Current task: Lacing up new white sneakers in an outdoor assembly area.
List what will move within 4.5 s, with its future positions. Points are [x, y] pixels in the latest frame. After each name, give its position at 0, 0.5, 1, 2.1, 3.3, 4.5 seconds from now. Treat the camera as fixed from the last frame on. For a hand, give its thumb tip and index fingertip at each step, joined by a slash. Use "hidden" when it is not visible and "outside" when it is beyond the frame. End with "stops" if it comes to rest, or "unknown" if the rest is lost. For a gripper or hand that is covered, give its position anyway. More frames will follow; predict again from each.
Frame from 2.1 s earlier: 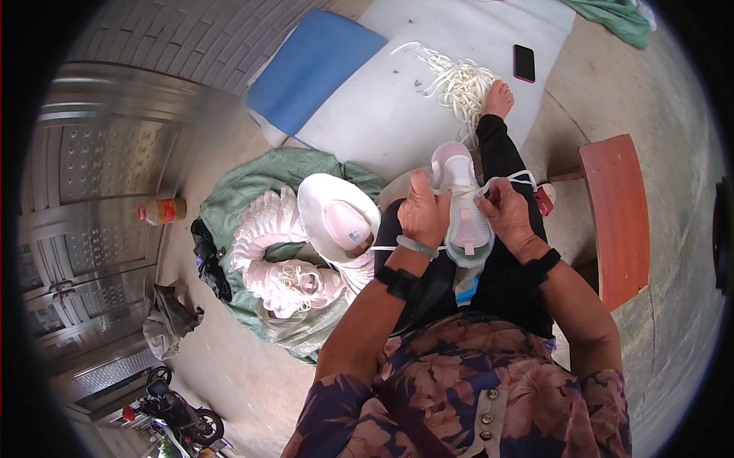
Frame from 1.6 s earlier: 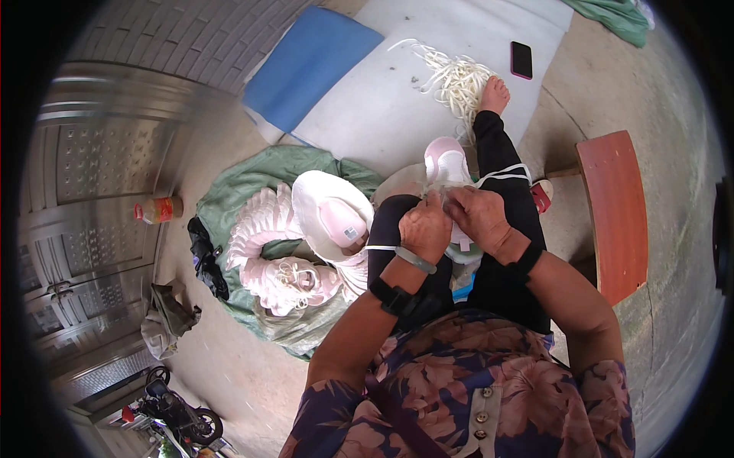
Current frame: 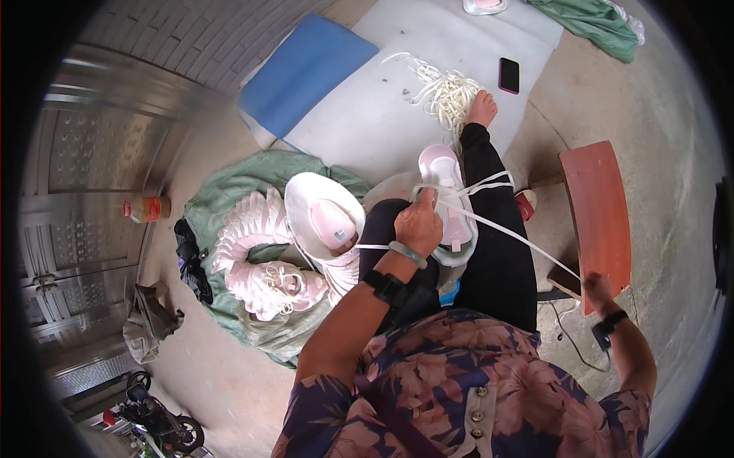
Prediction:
left hand: [434, 213]/[429, 190] [422, 181]/[405, 162] [430, 207]/[427, 183] [450, 207]/[450, 201] [270, 300]/[263, 290] [440, 226]/[432, 220]
right hand: [580, 280]/[583, 282] [505, 220]/[506, 203] [505, 240]/[504, 238] [462, 219]/[470, 204] [472, 223]/[469, 198] [466, 202]/[471, 214]

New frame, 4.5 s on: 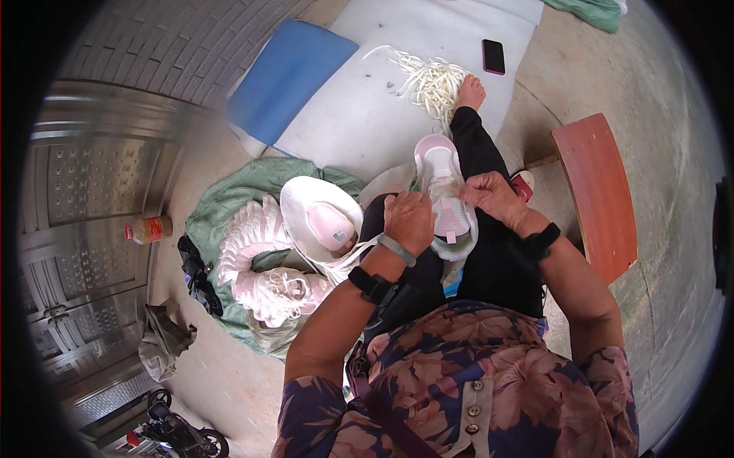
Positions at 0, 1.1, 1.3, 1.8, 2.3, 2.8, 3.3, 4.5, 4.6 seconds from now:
left hand: [433, 217]/[425, 212] [344, 242]/[342, 241] [322, 251]/[322, 247] [237, 286]/[236, 287] [393, 228]/[393, 238] [419, 188]/[421, 200] [406, 198]/[408, 201] [417, 194]/[417, 200] [417, 194]/[416, 200]
right hand: [457, 191]/[464, 202] [492, 207]/[492, 204] [515, 207]/[516, 199] [631, 205]/[629, 195] [502, 221]/[499, 226] [480, 176]/[476, 185] [476, 190]/[474, 195] [464, 201]/[471, 199] [464, 203]/[472, 200]

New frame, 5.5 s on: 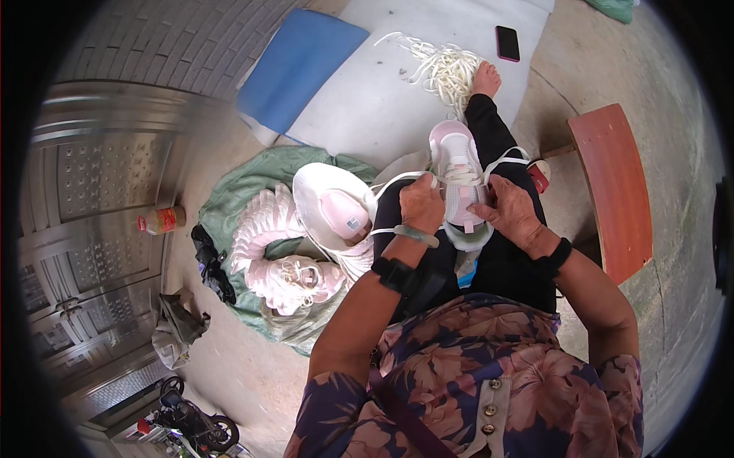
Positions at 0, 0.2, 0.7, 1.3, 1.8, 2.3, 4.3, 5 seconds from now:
white shoelace: [461, 176] [461, 177] [464, 177] [479, 170] [483, 166] [474, 188] [462, 175] [459, 175]
left hand: [433, 185]/[433, 187] [440, 179]/[434, 178] [452, 203]/[438, 187] [446, 201]/[441, 195] [439, 191]/[438, 179] [451, 199]/[449, 183] [447, 199]/[444, 197] [445, 195]/[443, 191]
right hand: [476, 209]/[491, 191] [479, 210]/[493, 190] [484, 198]/[485, 182] [453, 193]/[456, 190] [456, 189]/[458, 184] [593, 225]/[596, 224] [475, 199]/[475, 192] [477, 199]/[474, 192]

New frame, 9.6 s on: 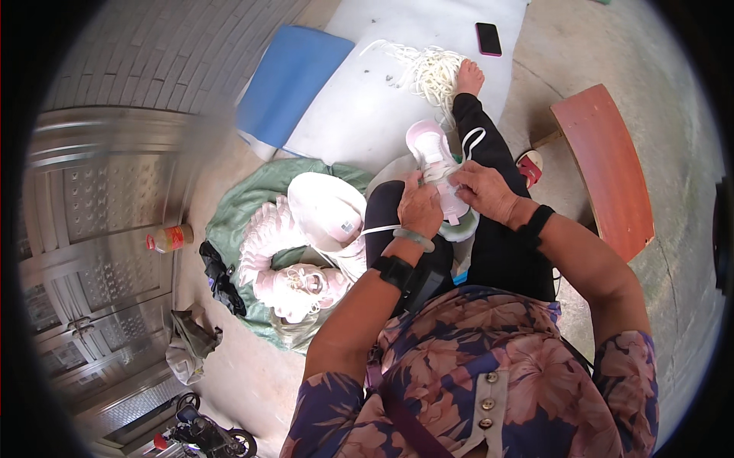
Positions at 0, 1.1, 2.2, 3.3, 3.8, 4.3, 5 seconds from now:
left hand: [433, 194]/[433, 190] [442, 211]/[426, 182] [412, 191]/[410, 174] [420, 174]/[419, 172] [429, 200]/[424, 186] [416, 197]/[411, 186] [446, 183]/[446, 179]
right hand: [463, 192]/[455, 182] [559, 197]/[558, 184] [467, 189]/[465, 181] [551, 195]/[549, 191] [519, 199]/[519, 184] [461, 193]/[467, 182] [460, 188]/[465, 176]

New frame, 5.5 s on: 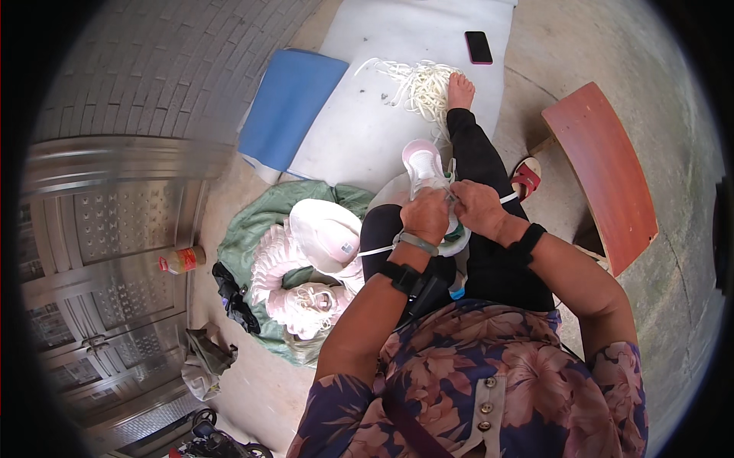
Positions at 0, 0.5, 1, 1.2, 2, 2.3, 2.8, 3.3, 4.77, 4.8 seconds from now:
white shoelace: [437, 185] [437, 192] [433, 201] [436, 199] [436, 192] [434, 193] [430, 191] [446, 198] [437, 190] [437, 189]
left hand: [446, 202]/[443, 198] [425, 226]/[425, 226] [316, 315]/[312, 316] [355, 252]/[351, 245] [427, 223]/[427, 200] [426, 234]/[427, 217] [428, 246]/[432, 229] [417, 221]/[424, 217] [428, 217]/[426, 207] [428, 217]/[425, 207]
right hand: [457, 203]/[459, 197] [466, 210]/[456, 190] [466, 195]/[468, 175] [457, 190]/[453, 181] [458, 199]/[457, 191] [455, 198]/[456, 189] [417, 214]/[408, 215] [600, 112]/[570, 84] [462, 210]/[457, 205] [462, 210]/[457, 205]

